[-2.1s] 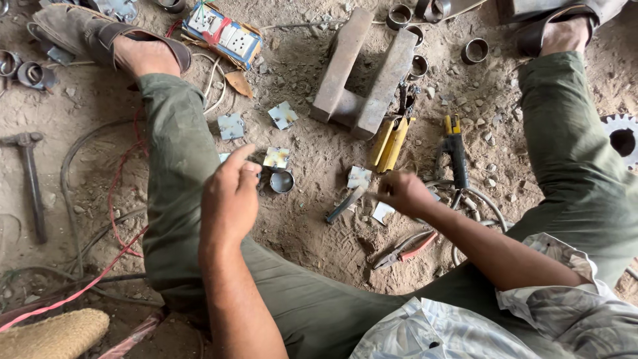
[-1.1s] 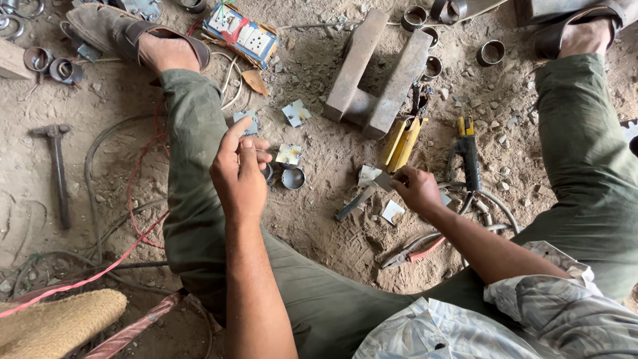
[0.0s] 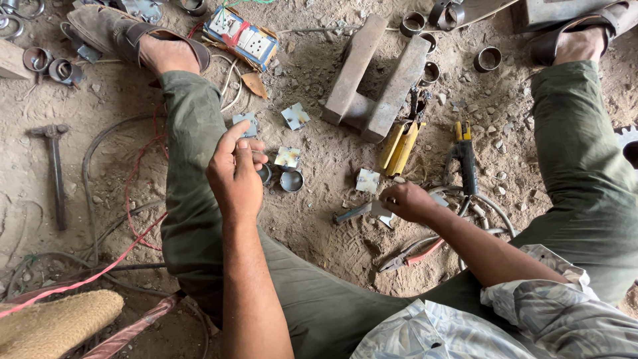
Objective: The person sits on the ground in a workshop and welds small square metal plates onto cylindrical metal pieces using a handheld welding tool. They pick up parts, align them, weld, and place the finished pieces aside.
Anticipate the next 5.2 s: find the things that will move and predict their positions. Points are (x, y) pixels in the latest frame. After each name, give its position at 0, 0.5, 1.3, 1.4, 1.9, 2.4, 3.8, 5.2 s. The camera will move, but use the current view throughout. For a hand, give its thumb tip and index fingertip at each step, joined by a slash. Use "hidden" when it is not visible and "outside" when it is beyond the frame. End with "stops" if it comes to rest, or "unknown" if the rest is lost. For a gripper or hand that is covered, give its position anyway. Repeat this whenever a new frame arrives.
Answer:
metal cylinder with square plate attached: (367, 181) (367, 181) (367, 181) (367, 181) (362, 182) (367, 173) (375, 184) (369, 163)
left hand: (242, 141)/(250, 123) (242, 141)/(251, 124) (246, 140)/(253, 124) (248, 140)/(252, 124) (250, 140)/(250, 124) (251, 139)/(249, 122) (364, 177)/(356, 172) (372, 190)/(357, 141)
right hand: (382, 204)/(379, 203) (384, 203)/(381, 192) (373, 189)/(368, 165) (371, 188)/(363, 165) (367, 194)/(358, 163) (376, 176)/(367, 162) (403, 146)/(353, 158) (389, 188)/(395, 158)

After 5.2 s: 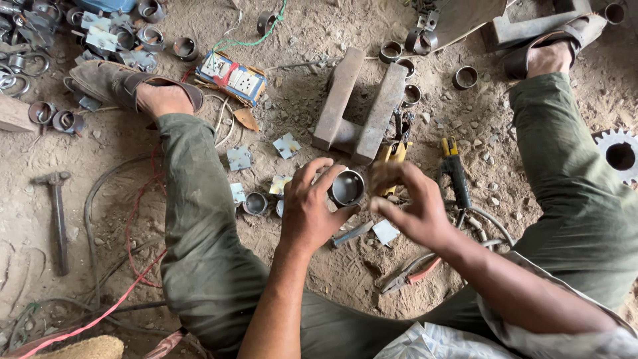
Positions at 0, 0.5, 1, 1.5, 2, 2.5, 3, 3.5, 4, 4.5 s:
metal cylinder with square plate attached: (347, 187) (332, 172) (336, 175) (328, 173) (321, 173) (321, 176) (327, 175) (336, 177) (367, 195) (379, 204)
left hand: (357, 212)/(338, 167) (351, 191)/(323, 154) (352, 194)/(328, 159) (320, 192)/(326, 163) (308, 190)/(324, 171) (306, 192)/(326, 172) (320, 196)/(327, 165) (334, 200)/(330, 165) (381, 220)/(359, 171) (386, 234)/(377, 180)
right hand: (367, 208)/(371, 180) outside (483, 281)/(462, 268) (382, 234)/(371, 213) (379, 240)/(368, 219) (378, 242)/(368, 223) (377, 242)/(369, 225) (378, 242)/(370, 224) (398, 212)/(380, 200) (397, 210)/(387, 205)

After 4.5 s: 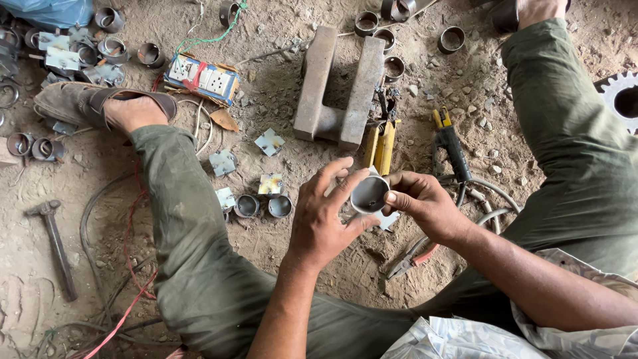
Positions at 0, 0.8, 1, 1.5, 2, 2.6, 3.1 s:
metal cylinder with square plate attached: (370, 193) (372, 205) (374, 204) (377, 211) (357, 215) outside outside
left hand: (379, 224)/(362, 170) (370, 217)/(365, 187) (373, 223)/(367, 194) (378, 233)/(368, 199) (361, 234)/(346, 203) outside outside
right hand: (390, 197)/(380, 191) (387, 223)/(392, 195) (390, 225)/(400, 193) (393, 234)/(401, 194) (387, 227)/(384, 200) (375, 216)/(364, 190) (383, 206)/(371, 183)

